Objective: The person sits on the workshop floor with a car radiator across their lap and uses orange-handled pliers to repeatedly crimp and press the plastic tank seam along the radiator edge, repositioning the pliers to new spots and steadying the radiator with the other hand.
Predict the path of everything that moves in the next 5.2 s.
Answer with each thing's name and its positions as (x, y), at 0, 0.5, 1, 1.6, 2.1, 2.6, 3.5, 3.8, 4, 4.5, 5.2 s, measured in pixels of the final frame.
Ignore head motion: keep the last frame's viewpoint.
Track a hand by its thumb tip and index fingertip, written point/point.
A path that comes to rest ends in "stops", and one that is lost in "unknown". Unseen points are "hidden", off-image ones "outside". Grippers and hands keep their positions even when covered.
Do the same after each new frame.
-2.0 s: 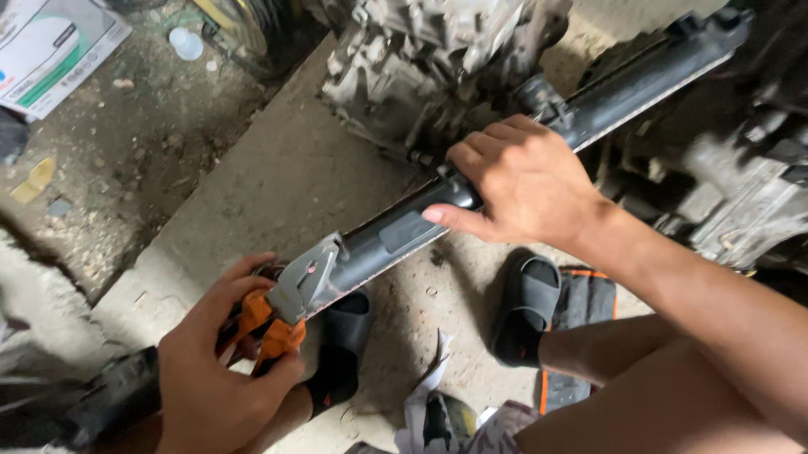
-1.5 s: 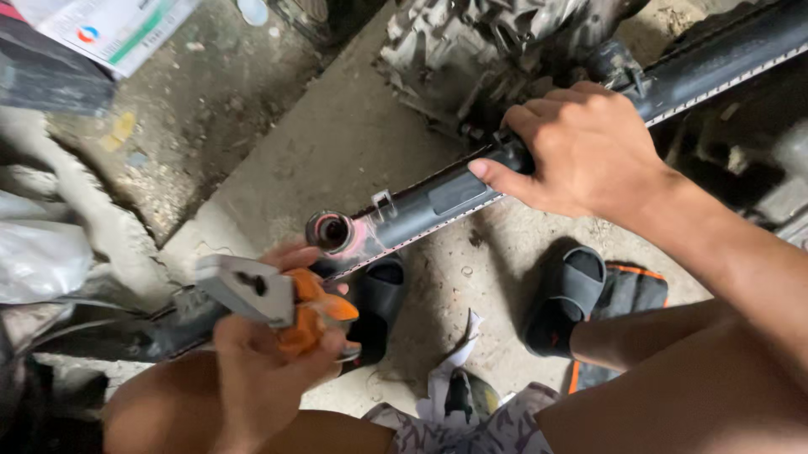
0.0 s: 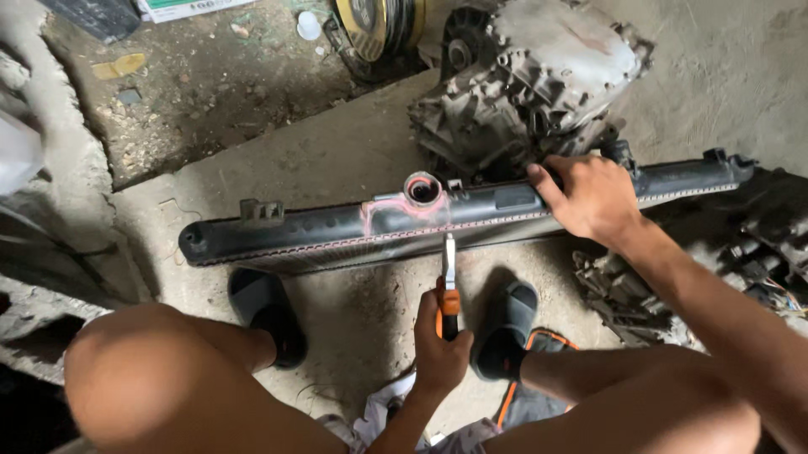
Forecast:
orange-handled pliers: (449, 298) (453, 299) (446, 299) (452, 298) (450, 296) (451, 296) (451, 300) (453, 303) (452, 301) (433, 304) (421, 301)
left hand: (463, 329)/(453, 294) (465, 325)/(455, 287) (458, 324)/(448, 288) (465, 337)/(451, 288) (462, 337)/(450, 283) (464, 331)/(454, 289) (468, 334)/(451, 288) (469, 338)/(450, 289) (468, 340)/(447, 291) (452, 339)/(426, 284) (438, 334)/(407, 277)
right hand: (529, 169)/(544, 178) (534, 178)/(557, 196) (534, 181)/(545, 191) (532, 178)/(542, 182) (532, 177)/(541, 180) (533, 176)/(541, 180) (531, 176)/(538, 178) (533, 178)/(544, 184) (534, 178)/(540, 180) (537, 175)/(546, 184) (537, 177)/(547, 180)

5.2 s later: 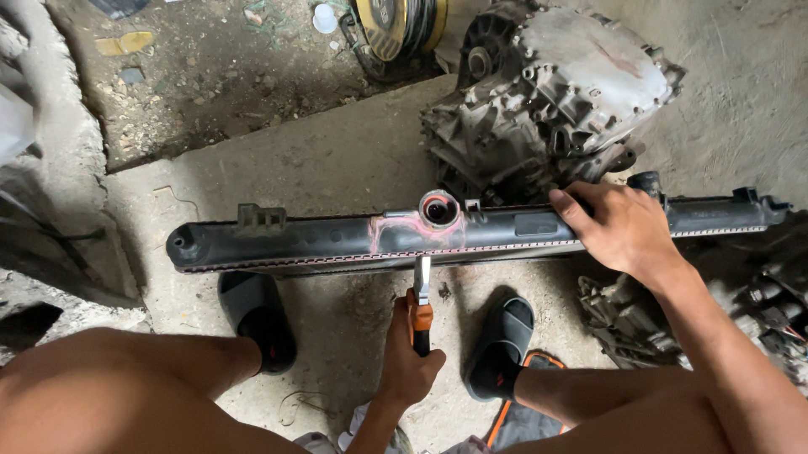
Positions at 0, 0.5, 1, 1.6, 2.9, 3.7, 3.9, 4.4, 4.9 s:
left hand: (437, 351)/(408, 288) (433, 351)/(415, 291) (432, 353)/(412, 292) (432, 353)/(409, 290) (431, 356)/(428, 313) (440, 365)/(425, 303) (432, 363)/(415, 300) (423, 356)/(411, 295) (424, 351)/(420, 301)

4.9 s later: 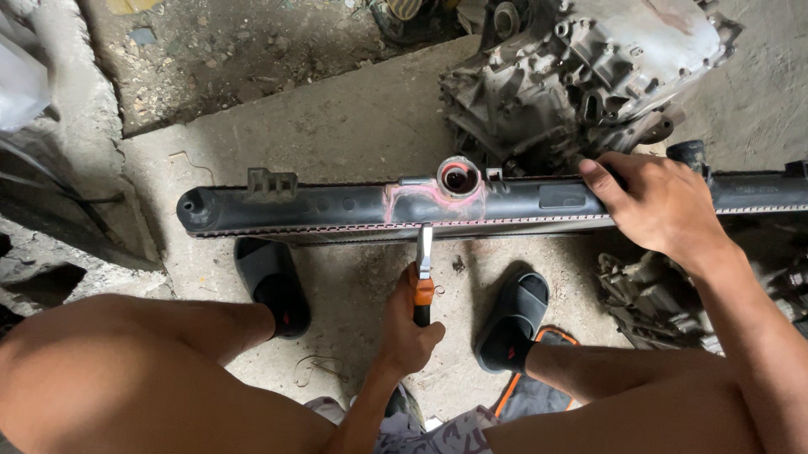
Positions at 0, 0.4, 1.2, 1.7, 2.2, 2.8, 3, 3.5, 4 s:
left hand: (437, 323)/(434, 272) (446, 338)/(444, 297) (429, 326)/(403, 261) (427, 324)/(415, 261) (431, 323)/(421, 265) (428, 321)/(426, 273) (429, 326)/(426, 287) (444, 340)/(432, 290) (429, 331)/(416, 270)
right hand: (588, 165)/(592, 171) (590, 169)/(597, 189) (586, 164)/(596, 179) (588, 167)/(596, 179) (592, 170)/(595, 176) (593, 170)/(597, 176) (593, 171)/(600, 185) stops

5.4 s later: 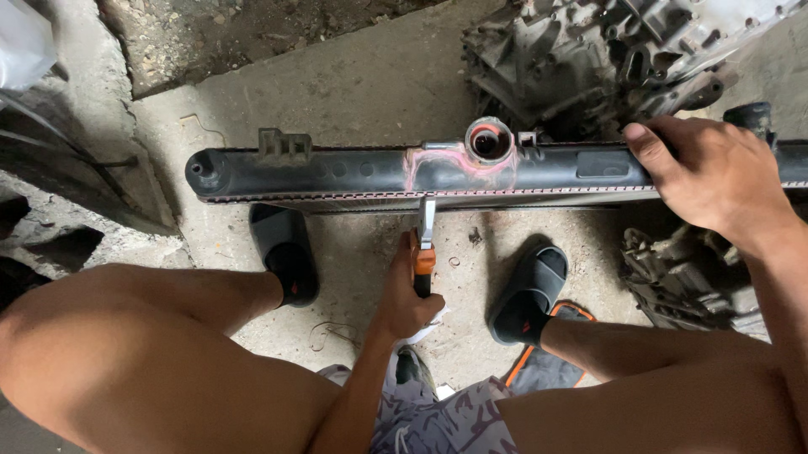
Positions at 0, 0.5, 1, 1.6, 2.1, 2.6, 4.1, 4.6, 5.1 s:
orange-handled pliers: (424, 260) (434, 263) (429, 264) (429, 264) (430, 266) (433, 268) (434, 299) (434, 278) (438, 279)
left hand: (435, 295)/(433, 246) (446, 302)/(435, 243) (442, 301)/(432, 241) (442, 300)/(435, 246) (443, 307)/(439, 253) (448, 317)/(445, 262) (376, 240)/(363, 172) (408, 209)/(406, 155) (415, 212)/(403, 159)
right hand: (638, 137)/(643, 151) (634, 129)/(641, 144) (640, 138)/(646, 156) (637, 136)/(644, 152) (637, 133)/(648, 158) (636, 124)/(646, 147) (423, 355)/(409, 331) (412, 328)/(401, 301) (410, 325)/(404, 302)

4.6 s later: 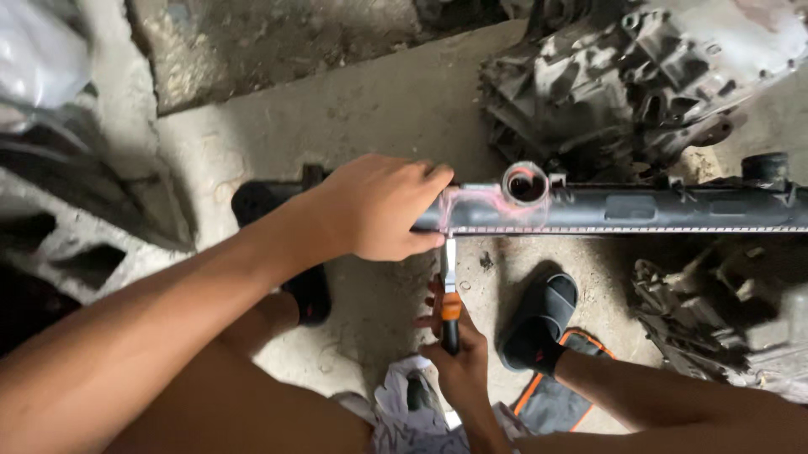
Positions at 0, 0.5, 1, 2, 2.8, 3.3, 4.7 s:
right hand: (427, 353)/(417, 325) (425, 350)/(420, 326) (427, 346)/(437, 281) (430, 351)/(436, 285) (422, 344)/(427, 280) (420, 335)/(424, 278) (418, 340)/(420, 282)

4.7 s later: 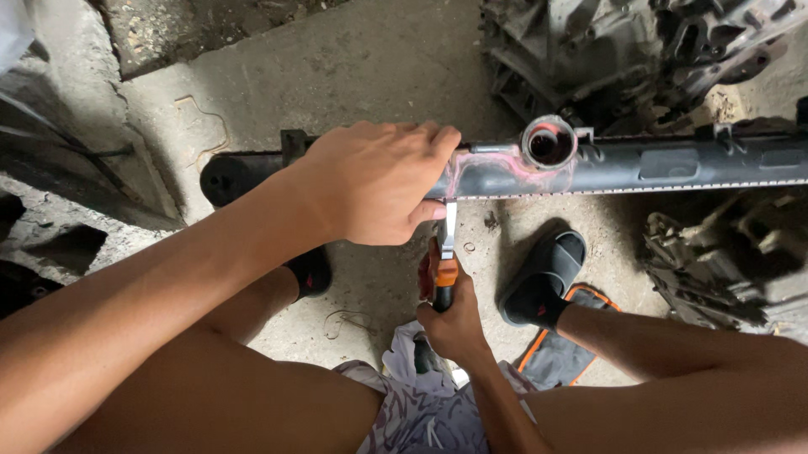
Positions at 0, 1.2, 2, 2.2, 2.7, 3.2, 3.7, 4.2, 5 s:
black car radiator: (595, 169) (599, 170) (599, 170) (600, 171) (603, 169) (596, 166) (588, 164) (572, 157) (585, 164)
orange-handled pliers: (446, 269) (442, 268) (437, 263) (439, 267) (445, 274) (432, 279) (461, 435) (464, 344) (488, 279)
left hand: (437, 213)/(434, 148) (429, 217)/(434, 135) (426, 217)/(433, 136) (428, 219)/(441, 137) (430, 215)/(443, 135) (420, 212)/(425, 140) (380, 207)/(394, 142) (432, 189)/(421, 115) (446, 198)/(456, 119)
right hand: (423, 308)/(423, 249) (419, 302)/(425, 250) (417, 291)/(417, 243) (415, 297)/(417, 257) (421, 314)/(419, 261) (421, 334)/(420, 292) outside/(464, 445) (457, 394)/(455, 355) (488, 300)/(480, 271)

